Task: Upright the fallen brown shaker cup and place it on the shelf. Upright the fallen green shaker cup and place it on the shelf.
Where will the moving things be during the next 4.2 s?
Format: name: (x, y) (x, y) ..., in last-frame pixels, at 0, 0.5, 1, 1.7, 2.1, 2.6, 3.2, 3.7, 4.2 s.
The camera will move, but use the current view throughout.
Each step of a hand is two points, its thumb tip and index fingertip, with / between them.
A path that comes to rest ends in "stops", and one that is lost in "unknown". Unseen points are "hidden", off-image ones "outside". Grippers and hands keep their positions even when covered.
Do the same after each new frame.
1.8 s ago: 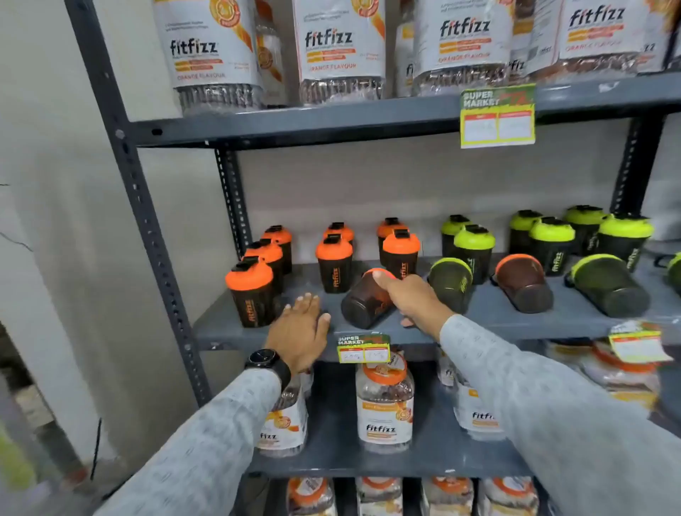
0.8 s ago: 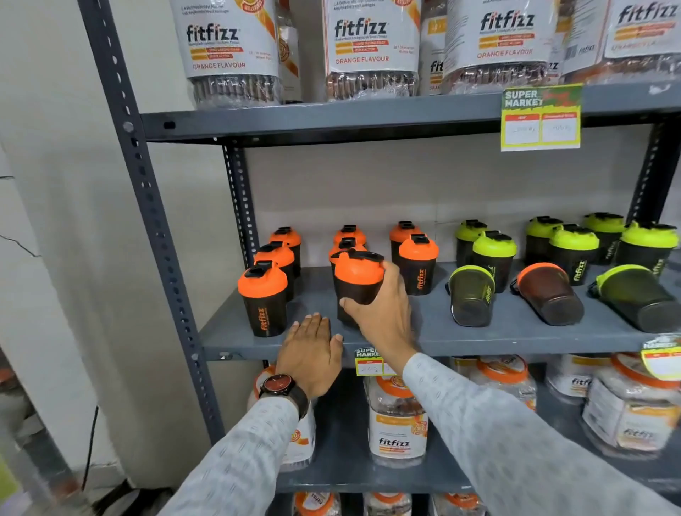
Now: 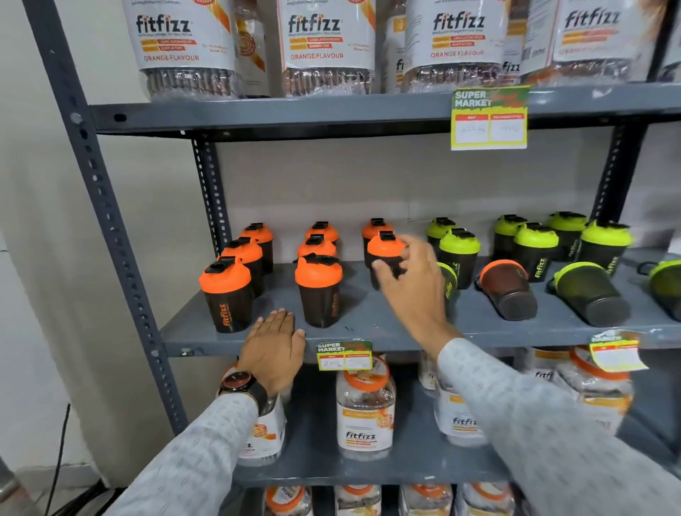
brown shaker cup with orange lid: (508, 289) (506, 289) (511, 289) (419, 236) (382, 271) (384, 278) stops
dark shaker cup with green lid: (447, 285) (447, 285) (447, 285) (447, 285) (447, 285) (447, 285) (439, 291) (480, 255) (474, 279)
left hand: (298, 329)/(288, 315) (381, 322)/(370, 306) (385, 335)/(368, 318) (380, 338)/(367, 318) (377, 339)/(367, 316) (379, 337)/(367, 314) (391, 334)/(370, 316) stops
right hand: (378, 264)/(399, 239) (508, 268)/(520, 252) (501, 274)/(520, 289) (401, 248)/(428, 237) (368, 291)/(406, 263) (377, 291)/(419, 246) (430, 283)/(445, 289) (461, 267)/(489, 260) (457, 298)/(493, 284)

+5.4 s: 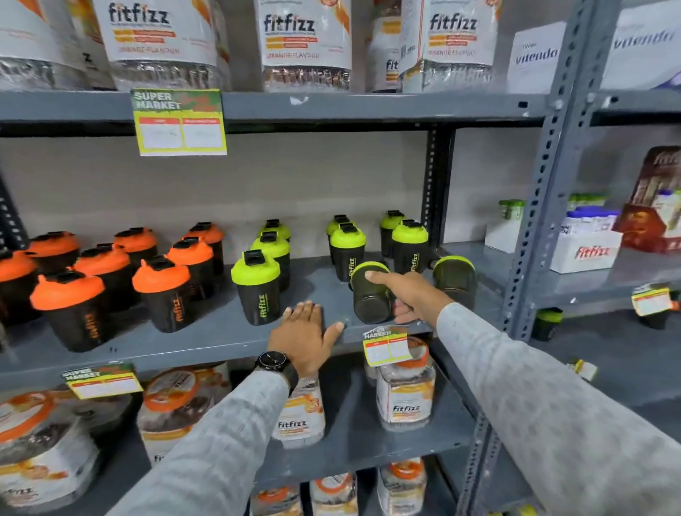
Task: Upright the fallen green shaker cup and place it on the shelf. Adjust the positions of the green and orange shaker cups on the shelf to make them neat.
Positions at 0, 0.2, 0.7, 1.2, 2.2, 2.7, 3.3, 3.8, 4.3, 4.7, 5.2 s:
dark shaker cup with green lid: (371, 291) (368, 291) (372, 271) (368, 279) (368, 279) (368, 279) (368, 279) (369, 274) (370, 275) (373, 272) (366, 274)
dark shaker cup with green lid: (455, 280) (455, 280) (455, 280) (455, 280) (446, 251) (429, 272) (428, 273) (430, 272) (435, 268) stops
left hand: (339, 322)/(316, 307) (337, 325)/(316, 305) (337, 325)/(316, 304) (337, 325)/(315, 305) (338, 325)/(317, 304) (338, 324)/(317, 303) (356, 304)/(330, 282) (398, 295)/(354, 275) (397, 300)/(355, 267) (401, 289)/(360, 277) (388, 294)/(352, 276)
right hand: (365, 275)/(388, 286) (358, 279)/(379, 284) (367, 286)/(380, 267) (381, 298)/(390, 262) (429, 257)/(445, 262) (410, 287)/(444, 279) (437, 301)/(467, 273) (421, 298)/(441, 256) (417, 292)/(454, 263) (421, 285)/(459, 265) (426, 289)/(457, 268)

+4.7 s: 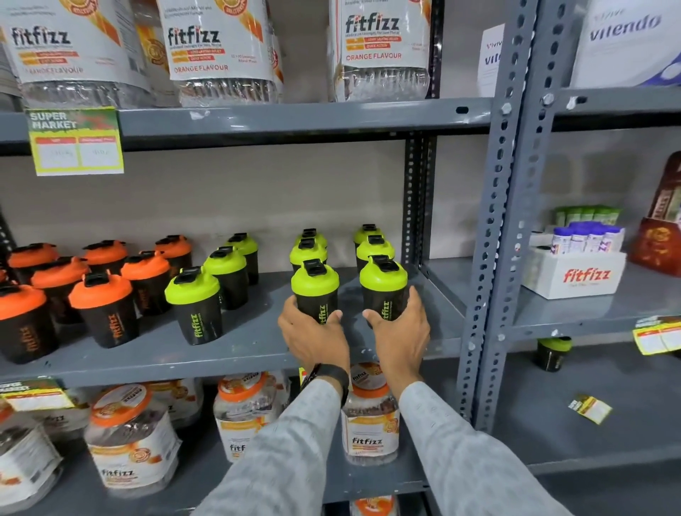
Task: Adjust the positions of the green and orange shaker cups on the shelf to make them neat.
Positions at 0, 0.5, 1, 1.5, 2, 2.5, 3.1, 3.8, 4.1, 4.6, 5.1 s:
brown shaker cup with orange lid: (105, 309) (105, 309) (105, 309) (105, 309) (105, 309) (105, 309) (107, 303) (115, 307) stops
left hand: (343, 313)/(299, 298) (328, 318)/(289, 297) (330, 318)/(291, 300) (330, 317)/(292, 299) (269, 336)/(246, 317) (119, 349)/(97, 329) (125, 325)/(79, 313) (134, 327)/(85, 313) (130, 330)/(90, 313) stops
right hand: (365, 310)/(413, 288) (370, 314)/(409, 292) (370, 317)/(411, 293) (373, 317)/(412, 294) (369, 326)/(404, 301) (208, 340)/(228, 324) (170, 330)/(212, 302) (174, 332)/(221, 304) stops

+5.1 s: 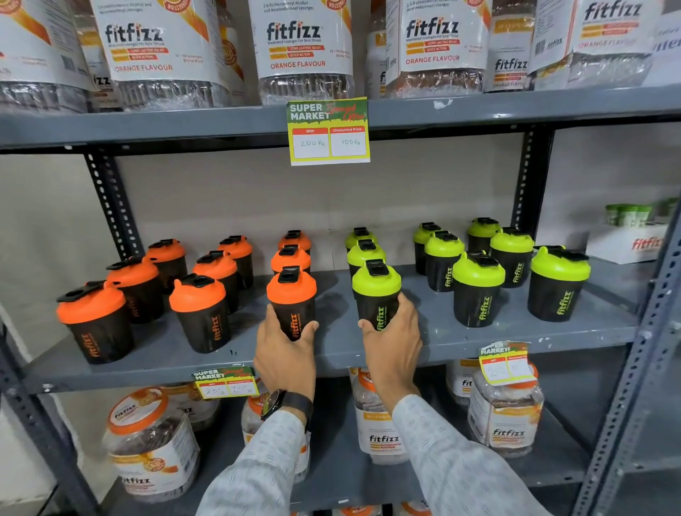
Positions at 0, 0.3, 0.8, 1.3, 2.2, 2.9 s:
brown shaker cup with orange lid: (96, 322) (96, 322) (96, 322) (88, 320) (82, 319) (83, 321)
left hand: (315, 323)/(274, 307) (320, 322)/(261, 306) (191, 349)/(164, 334) (117, 336)/(49, 321) (114, 337)/(69, 319) (111, 344)/(67, 325)
right hand: (361, 321)/(401, 294) (359, 323)/(404, 294) (305, 340)/(318, 325) (175, 348)/(230, 296) (164, 338)/(205, 313) (169, 339)/(212, 315)

